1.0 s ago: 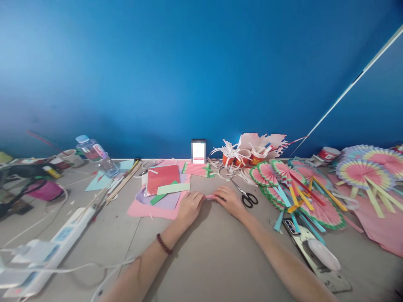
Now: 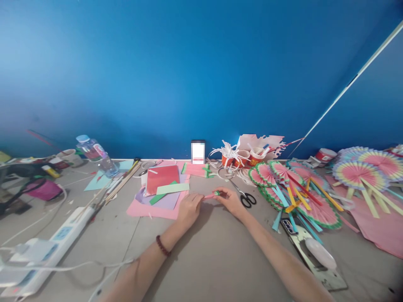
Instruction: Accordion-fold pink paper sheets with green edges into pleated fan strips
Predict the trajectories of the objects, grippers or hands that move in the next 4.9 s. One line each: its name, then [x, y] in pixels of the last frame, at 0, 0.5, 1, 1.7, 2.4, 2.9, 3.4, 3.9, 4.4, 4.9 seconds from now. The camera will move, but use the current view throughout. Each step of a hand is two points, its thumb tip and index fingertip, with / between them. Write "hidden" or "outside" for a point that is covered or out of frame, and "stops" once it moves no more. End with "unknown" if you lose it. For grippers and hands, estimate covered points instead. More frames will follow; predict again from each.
pleated pink paper with green edges: [207, 196] [207, 197] [210, 192] [211, 192] [202, 188] [207, 192] stops
right hand: [214, 197]/[213, 192] [216, 194]/[216, 194] [223, 187]/[223, 188] [223, 186]/[223, 188] [203, 212]/[199, 207] [219, 194]/[212, 187] [219, 195]/[215, 196] [219, 195]/[216, 197] [219, 193]/[214, 195] [219, 191]/[217, 194]

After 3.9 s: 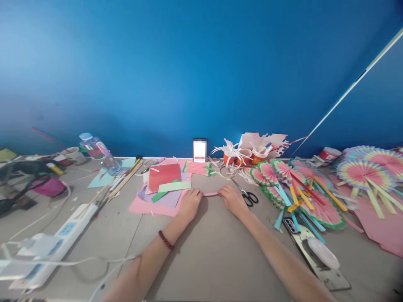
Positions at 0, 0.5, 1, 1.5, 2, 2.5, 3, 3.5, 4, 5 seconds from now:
left hand: [197, 198]/[203, 198] [198, 195]/[204, 195] [202, 193]/[203, 196] [201, 194]/[201, 196] [198, 193]/[202, 194] [201, 194]/[201, 194] [201, 193]/[201, 194] [203, 194]/[204, 196] [209, 200]/[212, 199] [209, 197]/[212, 199]

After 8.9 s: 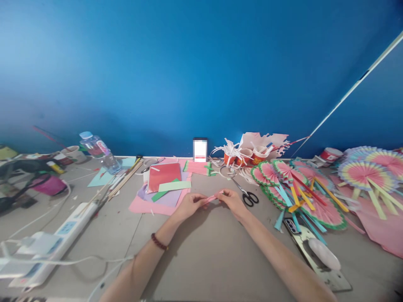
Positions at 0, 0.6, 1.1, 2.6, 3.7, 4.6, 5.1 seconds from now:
pleated pink paper with green edges: [212, 198] [212, 197] [214, 197] [215, 196] [217, 195] [219, 195] [220, 195]

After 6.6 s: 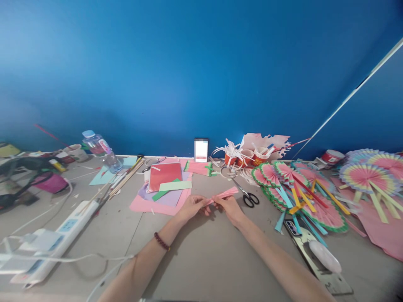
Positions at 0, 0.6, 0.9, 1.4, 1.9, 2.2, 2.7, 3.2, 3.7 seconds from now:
pleated pink paper with green edges: [219, 196] [216, 195] [214, 199] [212, 197] [213, 197] [213, 196] [214, 194] [214, 191] [212, 189]
right hand: [213, 197]/[214, 201] [217, 192]/[217, 195] [213, 195]/[215, 200] [216, 193]/[214, 194] [219, 190]/[219, 194] [219, 190]/[217, 191] [223, 187]/[219, 187] [226, 186]/[222, 183] [226, 186]/[222, 180]

